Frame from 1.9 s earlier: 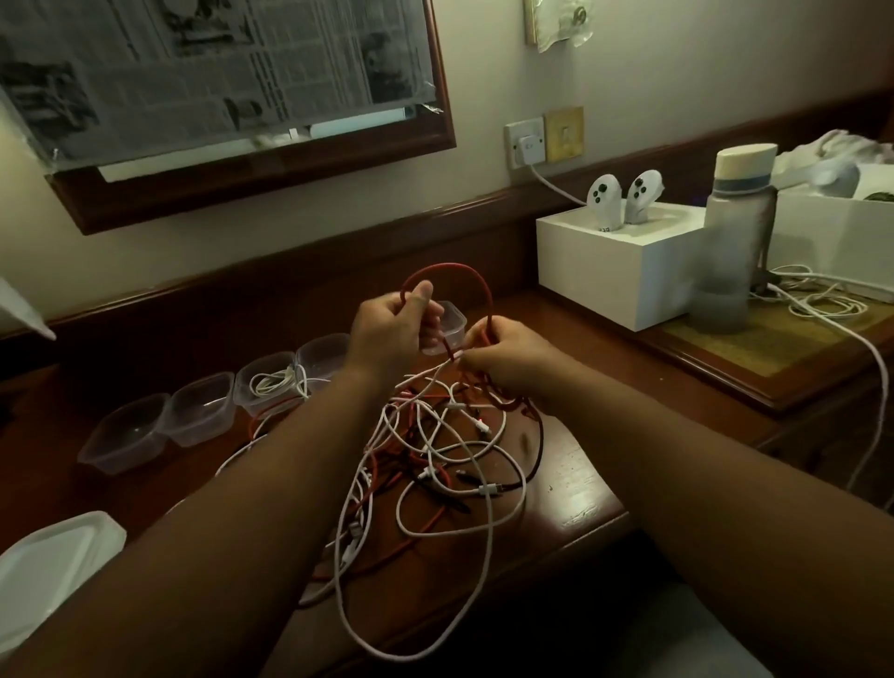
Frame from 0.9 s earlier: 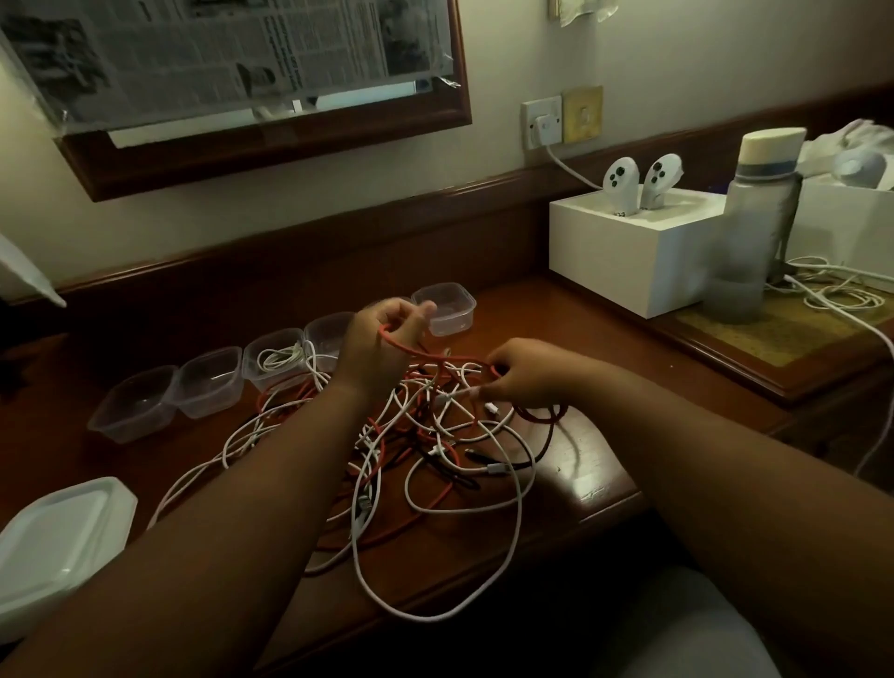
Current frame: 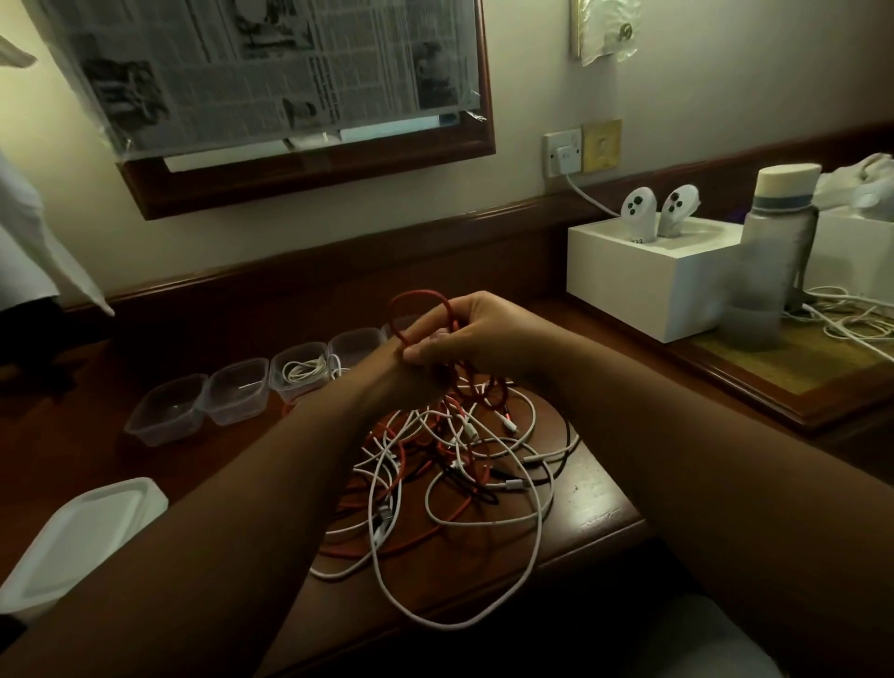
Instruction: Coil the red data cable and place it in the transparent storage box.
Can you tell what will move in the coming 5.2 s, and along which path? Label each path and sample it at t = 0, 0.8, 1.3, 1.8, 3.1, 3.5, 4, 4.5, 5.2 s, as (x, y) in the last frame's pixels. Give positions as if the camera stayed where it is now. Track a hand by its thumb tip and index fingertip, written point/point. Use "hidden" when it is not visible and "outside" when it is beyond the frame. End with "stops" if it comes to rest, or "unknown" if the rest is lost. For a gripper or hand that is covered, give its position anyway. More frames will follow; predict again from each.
red data cable: (455, 350) (446, 341) (492, 290) (378, 353) (297, 362) (308, 351) (409, 253) (329, 327) (373, 283)
left hand: (445, 356)/(451, 330) (455, 296)/(446, 292) (433, 381)/(436, 390) (338, 311)/(341, 293) (273, 308)/(268, 284) (264, 282)/(254, 260) (373, 414)/(382, 430) (251, 289)/(281, 295) (334, 371)/(335, 368)
right hand: (411, 350)/(403, 338) (426, 374)/(430, 367) (488, 294)/(482, 281) (352, 357)/(352, 359) (266, 383)/(275, 375) (280, 371)/(288, 381) (423, 218)/(404, 247) (299, 366)/(314, 351) (333, 274)/(334, 301)

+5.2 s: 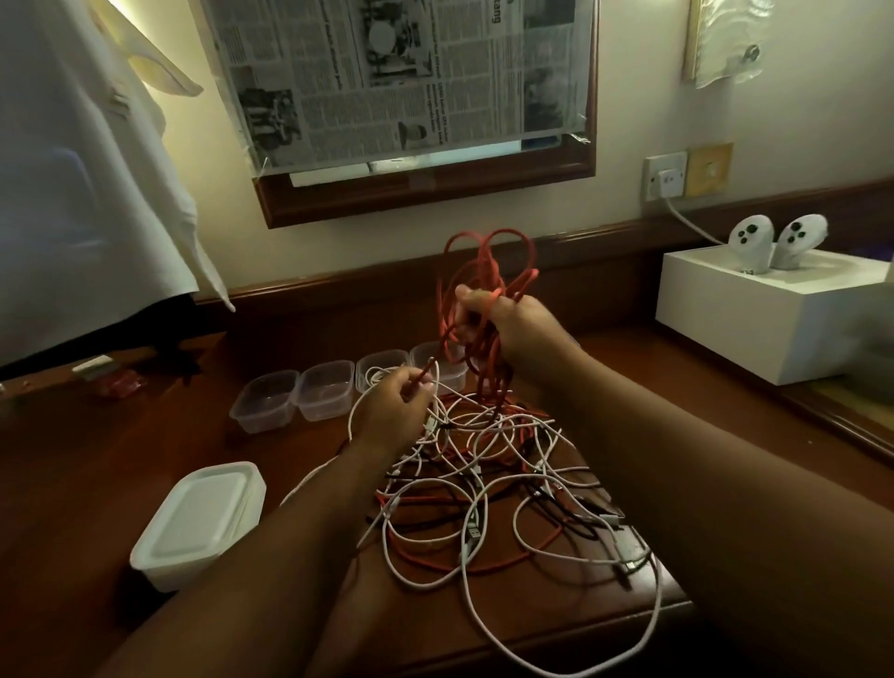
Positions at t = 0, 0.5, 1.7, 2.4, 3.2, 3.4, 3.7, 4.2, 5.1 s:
red data cable: (486, 301) (477, 329) (471, 297) (531, 291) (475, 375) (469, 419) (410, 588) (389, 498) (432, 453)
left hand: (432, 382)/(434, 380) (382, 295)/(398, 324) (448, 387)/(444, 391) (386, 300)/(390, 316) (420, 285)/(430, 328) (419, 298)/(406, 348) (394, 332)/(358, 389) (367, 337)/(372, 369) (430, 396)/(430, 437)
right hand: (459, 291)/(458, 317) (449, 332)/(446, 343) (450, 294)/(442, 306) (508, 296)/(508, 301) (450, 386)/(450, 403) (443, 453)/(457, 470) outside/(431, 668) (392, 471)/(416, 494) (424, 455)/(453, 492)

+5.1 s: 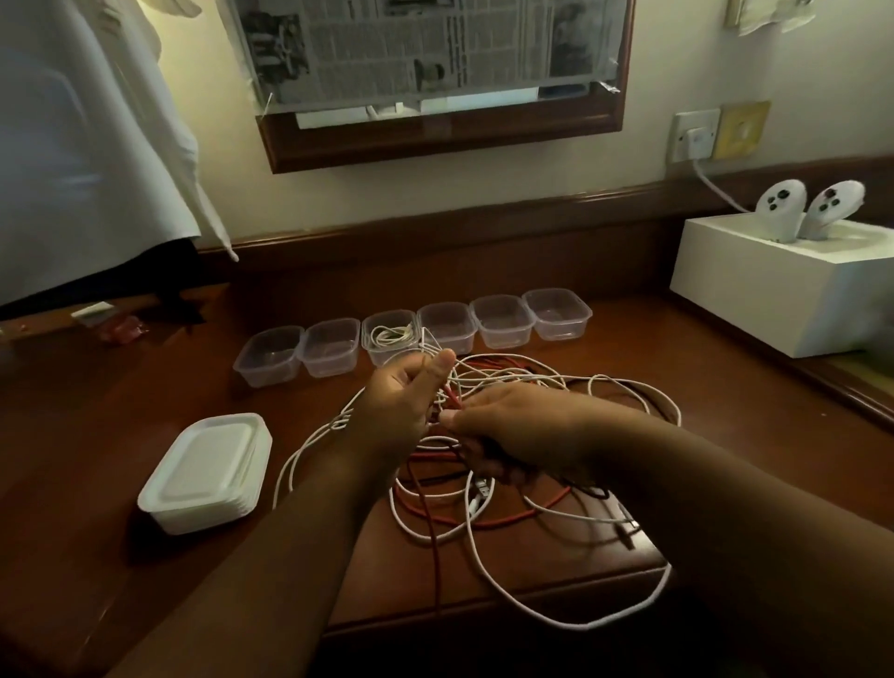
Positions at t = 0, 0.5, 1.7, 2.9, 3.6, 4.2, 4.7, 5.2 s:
red data cable: (450, 405) (495, 343) (505, 351) (511, 342) (519, 355) (509, 338) (487, 402) (509, 323)
left hand: (450, 347)/(446, 391) (476, 413)/(480, 451) (456, 410)/(471, 424) (485, 448)/(504, 459) (482, 450)/(500, 460) (482, 427)/(507, 429) (449, 381)/(436, 387) (482, 432)/(504, 411)
right hand: (441, 407)/(472, 445) (467, 358)/(482, 378) (465, 365)/(481, 394) (495, 327)/(484, 385) (515, 319)/(485, 375) (543, 276)/(454, 313) (476, 323)/(425, 430) (473, 329)/(459, 325)

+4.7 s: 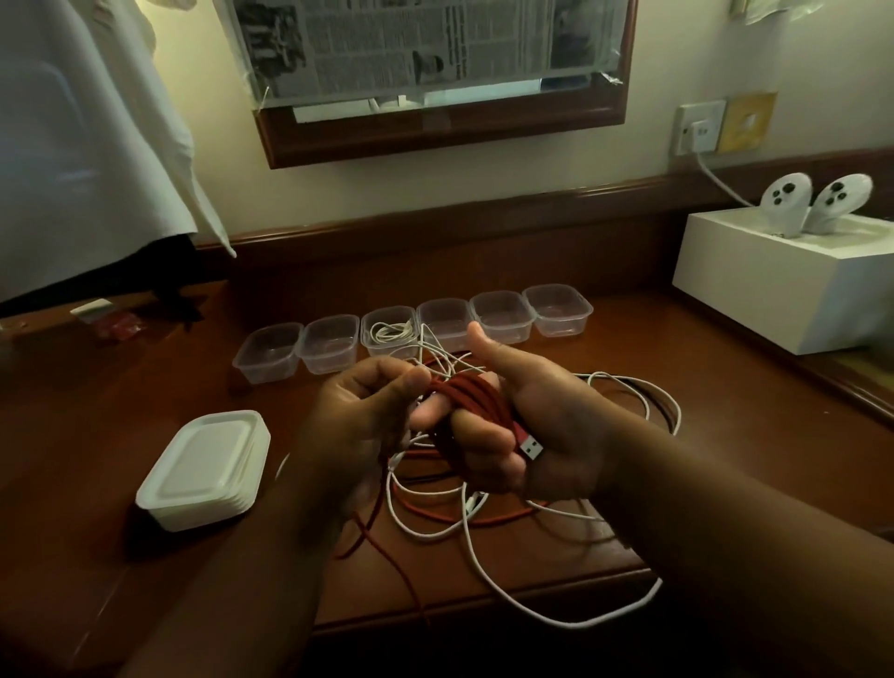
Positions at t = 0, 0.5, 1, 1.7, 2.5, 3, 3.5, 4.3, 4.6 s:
red data cable: (479, 401) (503, 321) (503, 396) (481, 399) (478, 425) (511, 331) (493, 418) (482, 403) (531, 327)
left hand: (440, 380)/(429, 386) (476, 430)/(498, 409) (444, 445)/(450, 445) (411, 367)/(431, 404) (467, 396)/(461, 395) (488, 421)/(516, 434) (448, 379)/(445, 385) (445, 395)/(481, 434) (479, 412)/(510, 416)
right hand: (468, 321)/(415, 429) (466, 327)/(453, 323) (475, 434)/(505, 441) (458, 372)/(476, 422) (448, 354)/(462, 440) (540, 253)/(455, 321) (458, 336)/(458, 445) (460, 332)/(456, 418) (563, 259)/(489, 306)

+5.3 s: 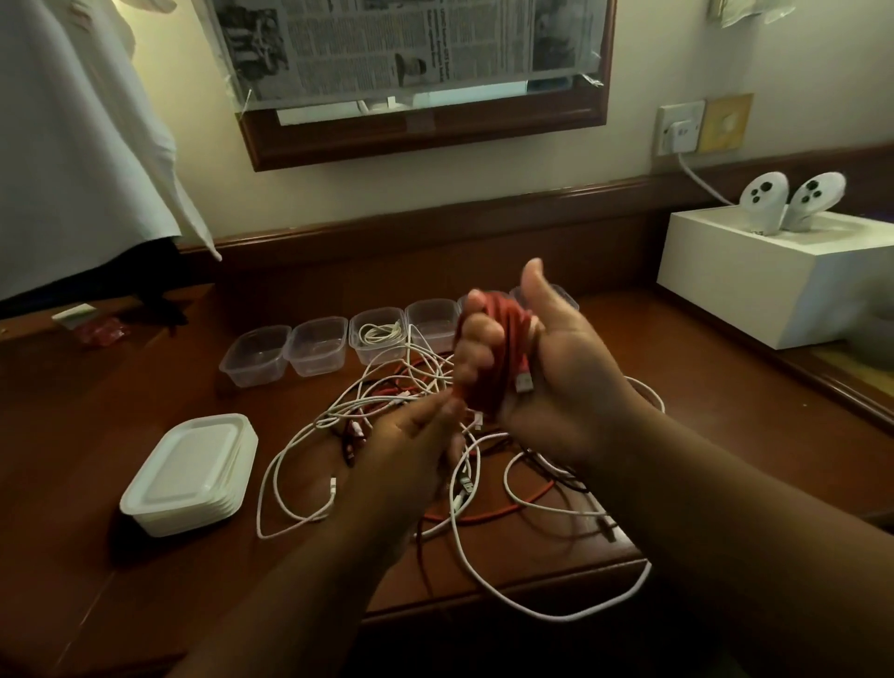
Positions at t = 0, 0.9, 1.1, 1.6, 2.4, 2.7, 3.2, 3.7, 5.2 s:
red data cable: (503, 350) (473, 379) (491, 332) (448, 382) (433, 369) (445, 344) (456, 370) (458, 364) (457, 362)
left hand: (463, 401)/(482, 408) (419, 365)/(441, 369) (451, 393)/(472, 380) (384, 340)/(436, 356) (416, 316)/(437, 324) (446, 325)/(450, 308) (449, 360)/(463, 335) (430, 335)/(456, 334) (457, 367)/(465, 345)
right hand: (529, 254)/(464, 305) (501, 268)/(452, 342) (536, 255)/(452, 302) (465, 309)/(477, 352) (419, 327)/(416, 349) (446, 320)/(438, 335) (457, 338)/(459, 370) (473, 324)/(470, 357) (449, 352)/(458, 346)

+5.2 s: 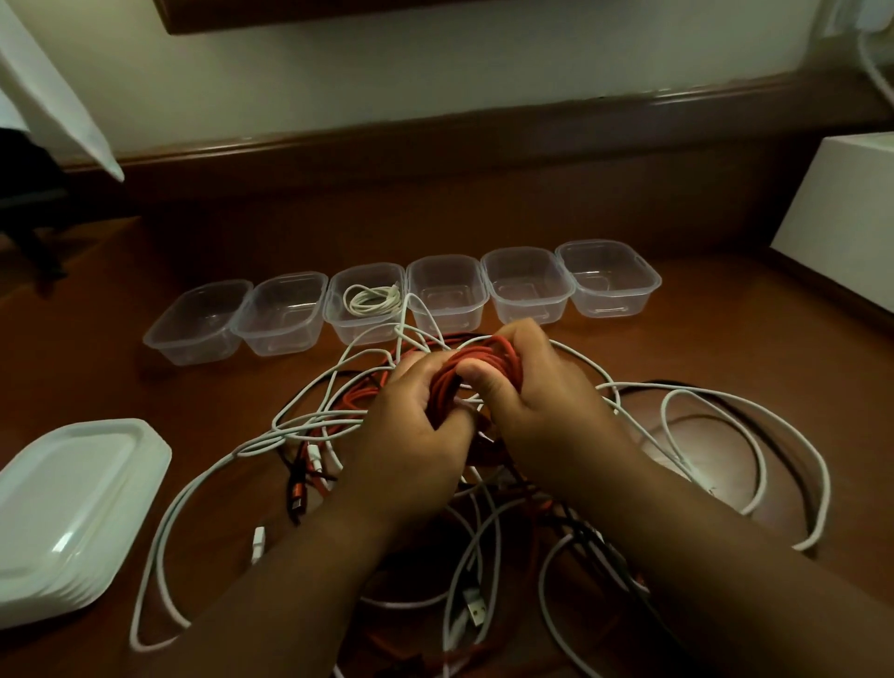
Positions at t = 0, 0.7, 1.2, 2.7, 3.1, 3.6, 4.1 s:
red data cable: (472, 380) (497, 378) (513, 359) (490, 358) (473, 380) (480, 371) (472, 381)
left hand: (471, 386)/(489, 349) (400, 335)/(439, 363) (375, 313)/(412, 317) (465, 367)/(499, 370) (502, 396)/(509, 385) (489, 407)/(491, 383) (508, 419)/(513, 397)
right hand: (458, 363)/(477, 350) (495, 320)/(492, 349) (509, 319)/(514, 336) (528, 309)/(492, 323) (501, 334)/(485, 352) (501, 335)/(496, 344) (490, 347)/(490, 355)

